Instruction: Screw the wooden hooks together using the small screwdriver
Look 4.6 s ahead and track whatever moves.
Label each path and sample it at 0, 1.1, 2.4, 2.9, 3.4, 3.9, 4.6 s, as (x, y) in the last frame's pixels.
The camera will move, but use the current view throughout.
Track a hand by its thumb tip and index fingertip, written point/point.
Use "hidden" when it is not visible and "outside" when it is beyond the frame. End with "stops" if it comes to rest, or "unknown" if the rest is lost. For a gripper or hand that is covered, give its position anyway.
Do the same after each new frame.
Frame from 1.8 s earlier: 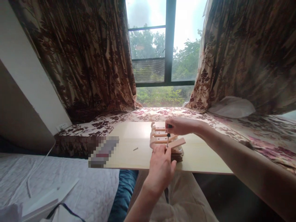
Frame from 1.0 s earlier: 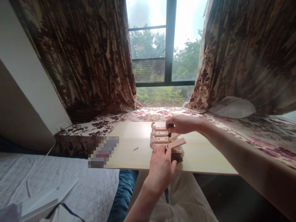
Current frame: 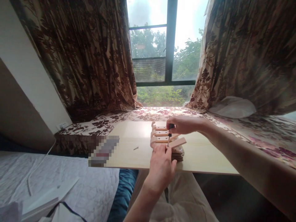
small black-handled screwdriver: (171, 132) (170, 132) (169, 132) (172, 139) stops
left hand: (175, 160)/(173, 150) (175, 161)/(172, 151) (168, 154)/(172, 149) (169, 165)/(174, 154) (173, 173)/(173, 153) stops

